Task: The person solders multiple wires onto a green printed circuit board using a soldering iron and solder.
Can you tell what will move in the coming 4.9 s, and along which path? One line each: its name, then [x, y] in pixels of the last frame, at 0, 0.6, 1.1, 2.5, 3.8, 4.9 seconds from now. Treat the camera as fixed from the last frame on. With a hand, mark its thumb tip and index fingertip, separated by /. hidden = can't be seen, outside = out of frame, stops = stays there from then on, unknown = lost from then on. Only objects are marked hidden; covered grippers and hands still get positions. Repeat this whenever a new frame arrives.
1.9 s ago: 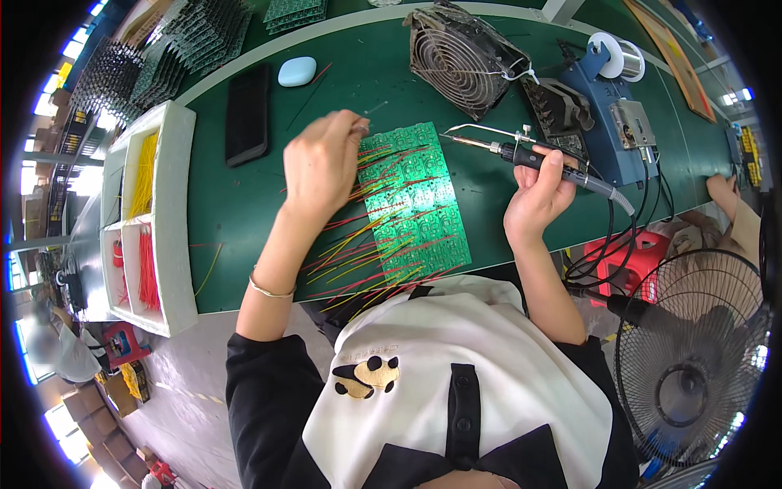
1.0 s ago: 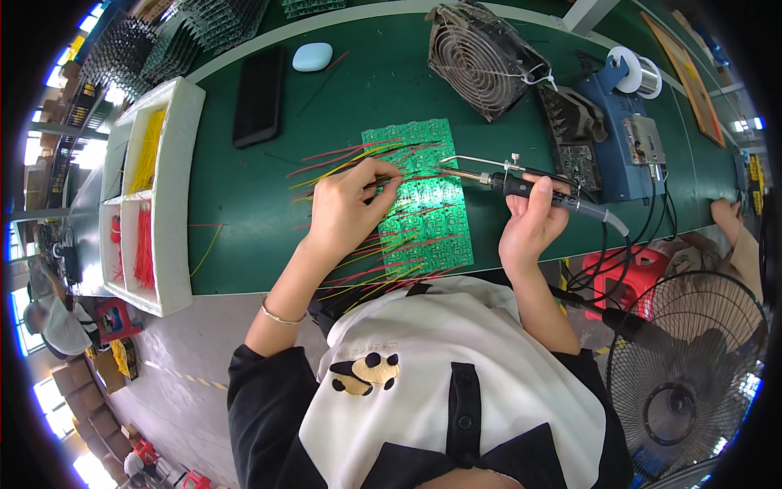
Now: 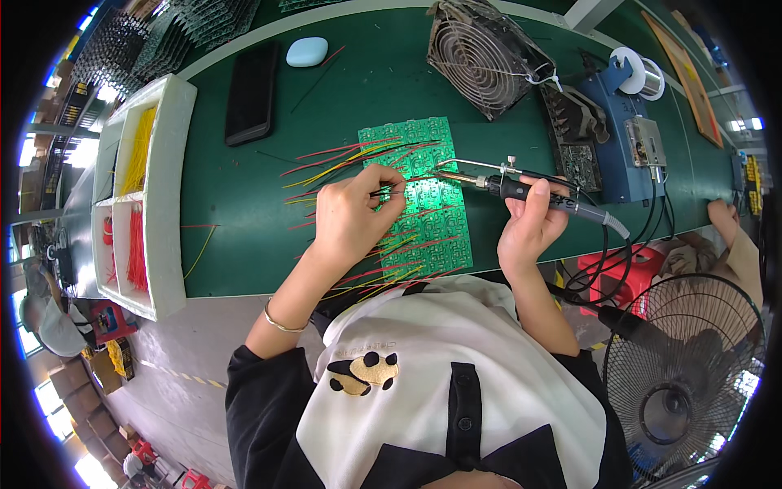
soldering iron with solder feed tube: [513, 188] [512, 188] [512, 186] [544, 200] [527, 196] [528, 196]
thin black wire: [391, 186] [391, 186] hidden [405, 176] [413, 180] [412, 182]
right hand: [541, 180]/[526, 182] [538, 179]/[524, 182] [538, 178]/[525, 182] [572, 196]/[553, 196] [552, 191]/[539, 193] [553, 194]/[540, 193]

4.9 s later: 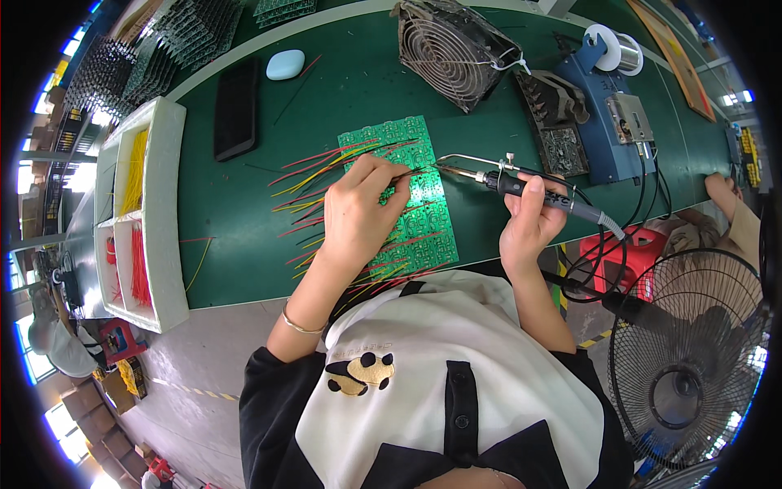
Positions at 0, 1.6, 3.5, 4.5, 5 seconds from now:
soldering iron with solder feed tube: [511, 185] [506, 211] [505, 218] [529, 187] [520, 187]
green circuit board panel: [400, 194] [400, 194] [400, 194] [385, 174] [386, 172]
thin black wire: [393, 181] [384, 220] hidden [367, 189] [376, 187]
left hand: [404, 179]/[402, 173] [373, 216]/[381, 210] unknown
right hand: [535, 179]/[523, 180] [531, 203]/[517, 204] [533, 213]/[520, 209] [558, 183]/[538, 182] [548, 180]/[529, 181]

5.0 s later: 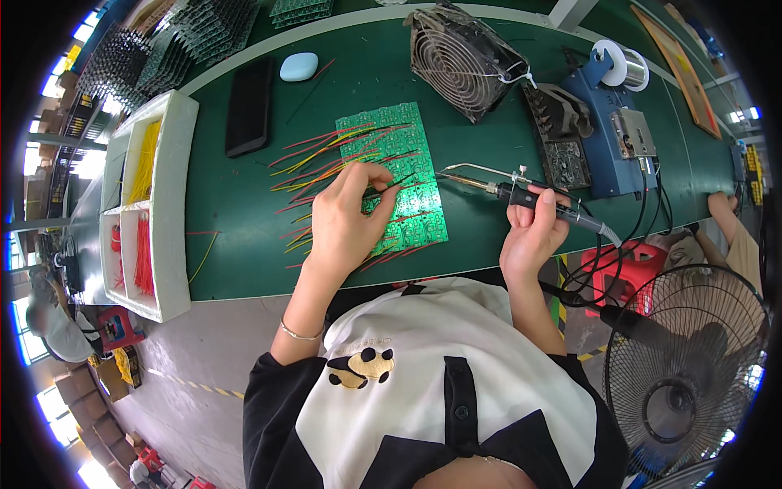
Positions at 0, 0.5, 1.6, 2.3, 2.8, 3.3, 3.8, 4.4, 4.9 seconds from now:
soldering iron with solder feed tube: [522, 197] [517, 197] [506, 196] [509, 198] [516, 197] [511, 210] [513, 206] [504, 210] [504, 209]
thin black wire: [382, 191] [396, 187] [399, 190] [395, 189] [392, 189] [384, 185] stops
right hand: [549, 191]/[531, 192] [543, 192]/[527, 195] [531, 192]/[519, 193] [533, 194]/[520, 194] [540, 197]/[527, 193] [536, 205]/[522, 205] [536, 202]/[523, 201] [528, 203]/[516, 205] [525, 206]/[511, 206]

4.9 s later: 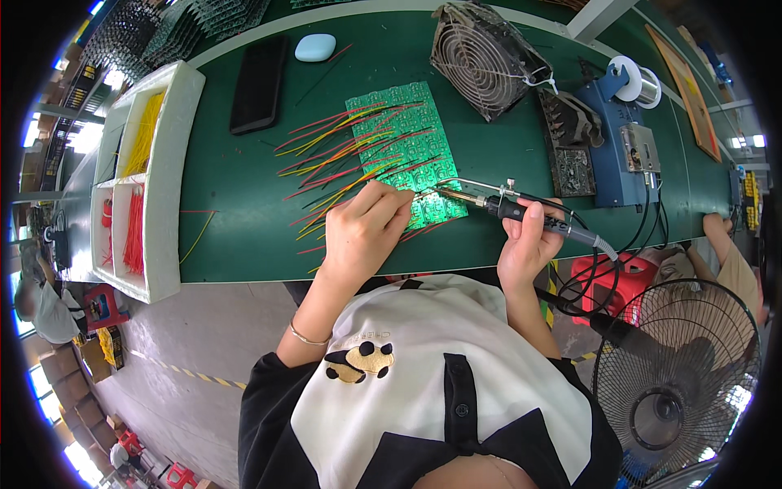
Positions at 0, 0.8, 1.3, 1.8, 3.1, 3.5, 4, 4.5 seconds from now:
soldering iron with solder feed tube: [512, 209] [522, 204] [524, 204] [508, 211] [504, 213] [516, 211] [546, 204] [542, 201]
left hand: [402, 201]/[406, 198] [394, 204]/[399, 196] [387, 208]/[392, 201] [394, 206]/[399, 201] [387, 215]/[396, 205] [392, 215]/[402, 204] [162, 140]/[155, 126] [135, 132]/[130, 133]
right hand: [533, 207]/[519, 206] [550, 201]/[534, 204] [547, 200]/[535, 202] [534, 204]/[522, 206] [530, 209]/[517, 208] [542, 203]/[526, 205] [573, 202]/[549, 209] [567, 202]/[551, 200]

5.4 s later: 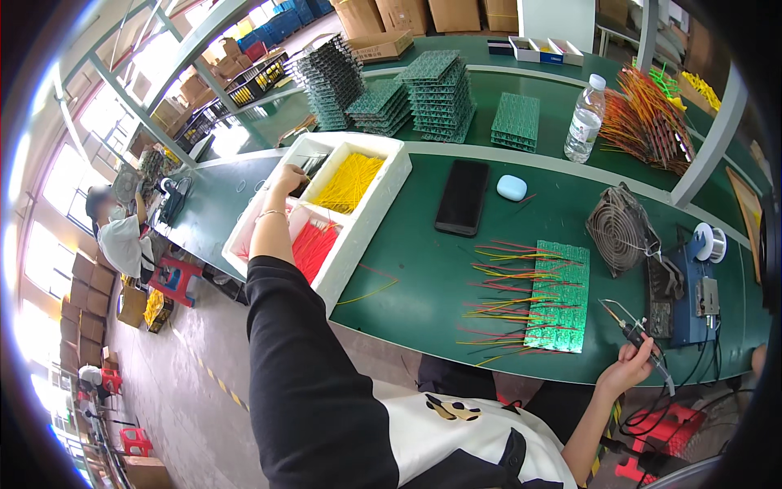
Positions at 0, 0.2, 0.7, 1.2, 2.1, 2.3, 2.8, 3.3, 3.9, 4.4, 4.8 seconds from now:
soldering iron with solder feed tube: [637, 337] [638, 338] [636, 333] [636, 334] [634, 338] [631, 340] [628, 353] [621, 360] stops
thin black wire: hidden [307, 172] [284, 166] [277, 155] [524, 289] [538, 293] [555, 324] stops
left hand: [308, 178]/[306, 175] [307, 172]/[304, 171] [285, 151]/[285, 151] [275, 140]/[275, 140] [514, 294]/[517, 310] [531, 301]/[530, 310] [545, 324]/[551, 321] stops
right hand: [652, 342]/[643, 340] [653, 342]/[644, 340] [653, 338]/[643, 335] [650, 338]/[642, 337] [650, 341]/[639, 340] [648, 342]/[637, 342] [646, 357]/[635, 352] [637, 362]/[629, 360] stops

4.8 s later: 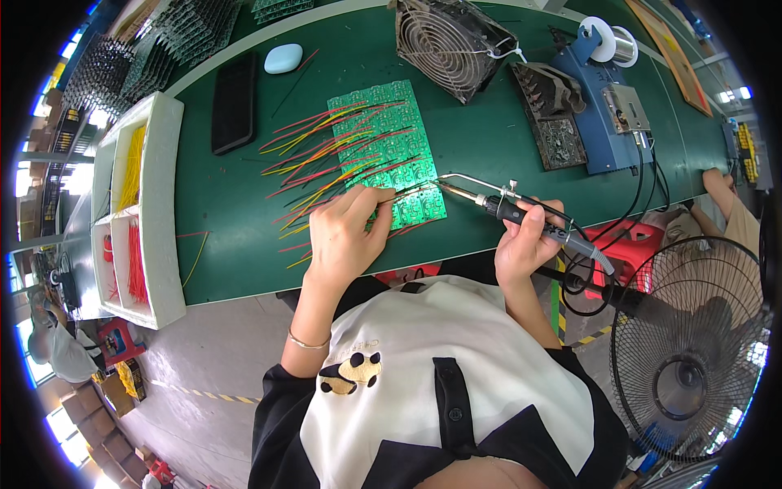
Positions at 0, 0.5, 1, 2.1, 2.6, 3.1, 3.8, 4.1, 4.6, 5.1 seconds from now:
soldering iron with solder feed tube: [510, 211] [510, 213] [509, 214] [510, 215] [511, 215] [509, 214] [529, 223] [515, 227] [522, 223] [521, 223]
left hand: [384, 200]/[386, 198] [384, 200]/[386, 198] [384, 201]/[386, 200] [385, 204]/[387, 202] [385, 205]/[387, 203] [386, 204]/[388, 201] [332, 231]/[339, 221] [357, 236]/[364, 229] [366, 234]/[365, 231] [358, 245]/[364, 231]
right hand: [535, 208]/[520, 208] [537, 209]/[522, 208] [536, 214]/[524, 211] [534, 215]/[524, 213] [535, 217]/[526, 213] [536, 213]/[522, 212] [560, 214]/[542, 216] [548, 219]/[525, 220] [553, 213]/[531, 218] [554, 214]/[533, 219]

